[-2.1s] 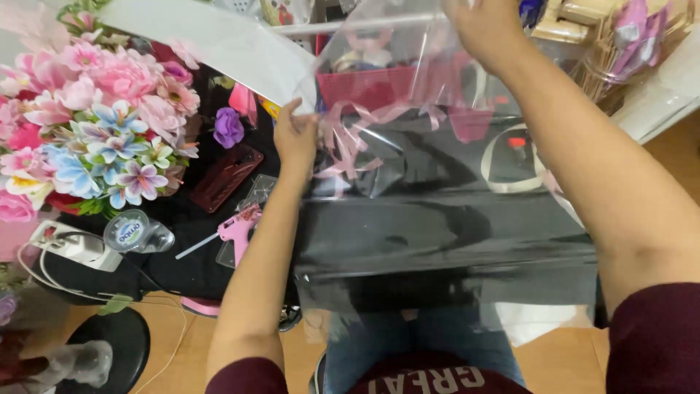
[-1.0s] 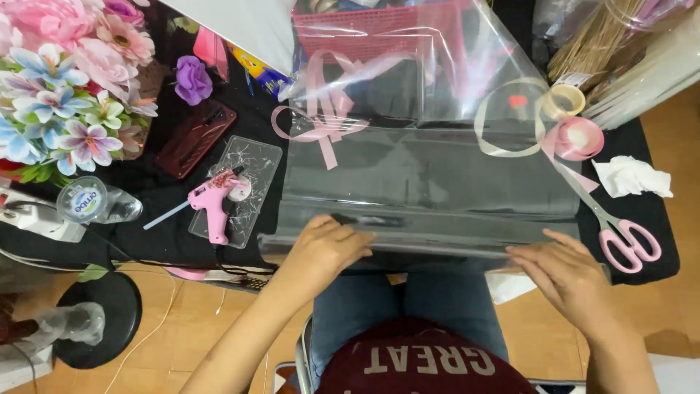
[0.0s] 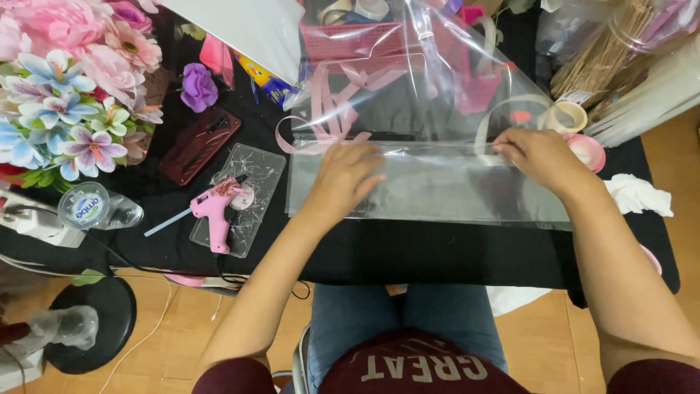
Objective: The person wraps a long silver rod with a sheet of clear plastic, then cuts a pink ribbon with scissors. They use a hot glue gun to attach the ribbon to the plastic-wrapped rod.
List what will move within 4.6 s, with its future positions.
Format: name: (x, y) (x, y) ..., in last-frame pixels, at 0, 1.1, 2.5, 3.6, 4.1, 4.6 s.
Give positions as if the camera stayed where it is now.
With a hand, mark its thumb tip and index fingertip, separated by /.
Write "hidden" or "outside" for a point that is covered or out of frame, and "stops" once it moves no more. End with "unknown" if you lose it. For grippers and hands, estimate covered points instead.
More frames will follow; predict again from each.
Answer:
clear plastic sheet: (427, 153) (427, 198) (424, 185) (429, 221) (424, 213) (421, 202)
left hand: (384, 181)/(384, 161) (397, 278)/(404, 266) (372, 185)/(384, 178) (365, 301)/(403, 288) (354, 280)/(359, 271) (410, 279)/(425, 251)
right hand: (504, 147)/(497, 149) (519, 291)/(502, 276) (598, 182)/(592, 166) (483, 308)/(464, 289) (531, 286)/(520, 276) (533, 253)/(531, 268)

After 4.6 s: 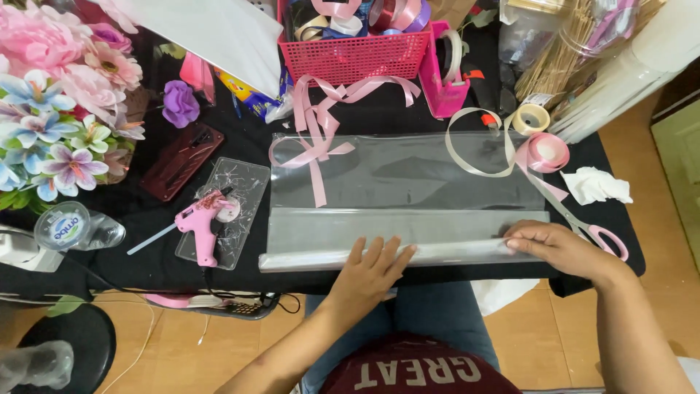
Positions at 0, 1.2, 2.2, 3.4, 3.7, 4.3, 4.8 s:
clear plastic sheet: (405, 202) (405, 213) (409, 219) (409, 227) (418, 226) (419, 219) (409, 216)
pink-handled scissors: (577, 223) (577, 223) (577, 223) (562, 211) (591, 212) (427, 235) (414, 223)
left hand: (399, 277)/(411, 248) (390, 267)/(391, 251) (387, 262)/(387, 260) (371, 253)/(389, 245) (371, 274)/(394, 248) (388, 262)/(385, 252) (356, 226)/(350, 212)
right hand: (511, 243)/(511, 258) (453, 271)/(446, 247) (449, 256)/(443, 250) (562, 218)/(565, 206) (593, 221)/(593, 205) (430, 244)/(421, 233) (432, 238)/(421, 216)

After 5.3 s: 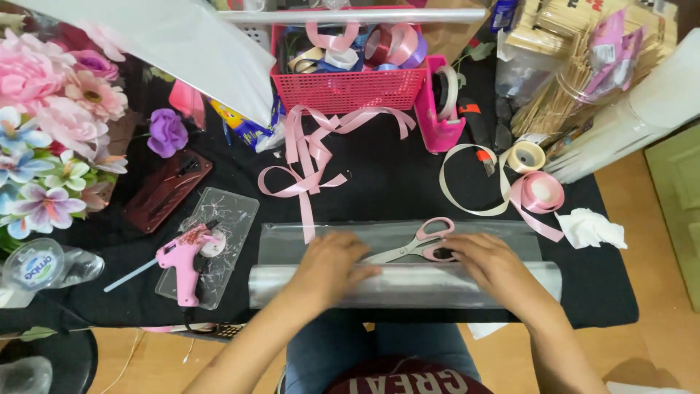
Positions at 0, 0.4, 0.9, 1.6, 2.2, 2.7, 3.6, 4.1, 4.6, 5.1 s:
clear plastic sheet: (405, 268) (405, 272) (392, 258) (418, 298) stops
pink-handled scissors: (413, 247) (412, 242) (416, 223) (421, 226) (396, 240) (395, 253) (406, 255) stops
pink ribbon strip: (312, 129) (312, 129) (312, 129) (303, 117) (330, 73) (339, 175) (410, 192) (406, 196) (421, 172) (420, 183)
left hand: (376, 269)/(365, 252) (382, 307)/(381, 275) (364, 278)/(375, 284) (291, 133)/(293, 126) (309, 96)/(315, 90) (333, 170)/(333, 163) (391, 187)/(397, 171) (402, 187)/(408, 171) (419, 225)/(415, 207) (415, 239)/(416, 204)
right hand: (453, 256)/(437, 242) (442, 246)/(430, 225) (437, 245)/(440, 223) (429, 238)/(427, 247) (409, 261)/(418, 258) (404, 273)/(418, 273) (430, 237)/(414, 240) (407, 234)/(404, 237) (419, 185)/(417, 179) (422, 178)/(427, 161)

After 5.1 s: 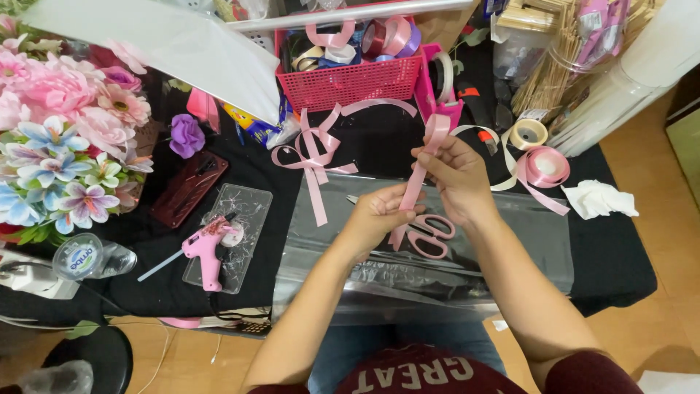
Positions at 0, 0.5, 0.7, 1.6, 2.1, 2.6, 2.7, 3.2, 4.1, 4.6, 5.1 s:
pink-handled scissors: (409, 228) (409, 228) (409, 228) (415, 221) (437, 228) (423, 220) (423, 208) (418, 206) (429, 216) (516, 193) (591, 244)
pink ribbon strip: (422, 164) (423, 168) (411, 174) (366, 201) (362, 194) (378, 201) (379, 197) (382, 199) (392, 208) (373, 195) (371, 191)
left hand: (418, 215)/(418, 183) (421, 217)/(416, 187) (409, 198)/(398, 161) (363, 190)/(382, 191) (358, 185)/(372, 185) (379, 197)/(379, 209) (377, 197)/(379, 207) (380, 198)/(389, 206) (391, 207)/(396, 213) (373, 197)/(383, 198) (367, 192)/(378, 196)
right hand: (420, 156)/(425, 140) (415, 167)/(428, 139) (402, 191)/(415, 152) (438, 243)/(444, 225) (458, 256)/(457, 275) (456, 232)/(435, 262) (468, 226)/(437, 254) (466, 220)/(434, 250) (472, 233)/(439, 259) (517, 226)/(512, 222) (608, 267)/(610, 267)

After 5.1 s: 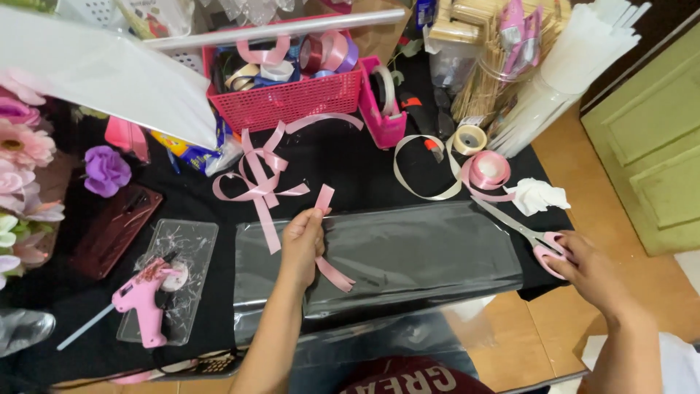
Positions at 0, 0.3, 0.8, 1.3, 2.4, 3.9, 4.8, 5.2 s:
pink-handled scissors: (532, 236) (477, 242) (387, 267) (381, 271) stops
pink ribbon strip: (322, 208) (314, 207) (262, 214) (289, 234) (299, 235) (360, 236) (332, 218) (326, 230)
pink ribbon strip: (334, 274) (329, 272) (306, 256) (316, 287) (402, 241) (425, 198) stops
cream tape roll with loose loop: (450, 153) (450, 153) (450, 153) (449, 156) (451, 137) stops
left hand: (318, 210)/(329, 212) (310, 208)/(322, 209) (255, 205)/(263, 207) (285, 232)/(297, 224) (292, 229)/(308, 210) (339, 257)/(345, 239) (326, 223)/(326, 204) (322, 222)/(323, 211)
right hand: (548, 256)/(550, 255) (498, 260)/(499, 247) (408, 277)/(404, 257) (435, 200)/(427, 187) (429, 185)/(425, 181) (386, 227)/(384, 224) (349, 236)/(347, 232) (340, 236)/(342, 233)

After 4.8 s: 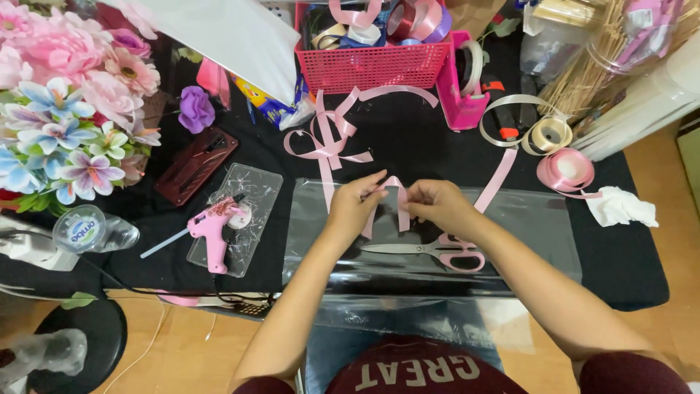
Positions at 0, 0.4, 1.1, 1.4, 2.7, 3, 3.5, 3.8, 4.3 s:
pink ribbon strip: (392, 188) (382, 200) (382, 203) (382, 198) (372, 203) (372, 203) (371, 209) (364, 212) (364, 212)
left hand: (385, 192)/(389, 174) (379, 191)/(383, 181) (375, 197)/(371, 189) (377, 209)/(375, 203) (378, 259)/(372, 224) (385, 270)/(369, 227) (375, 271)/(368, 225) (376, 271)/(365, 229) (381, 271)/(371, 228)
right hand: (406, 209)/(404, 205) (394, 209)/(398, 205) (390, 215)/(382, 205) (390, 218)/(384, 204) (387, 227)/(367, 212) (388, 226)/(366, 211) (380, 224)/(360, 207) stops

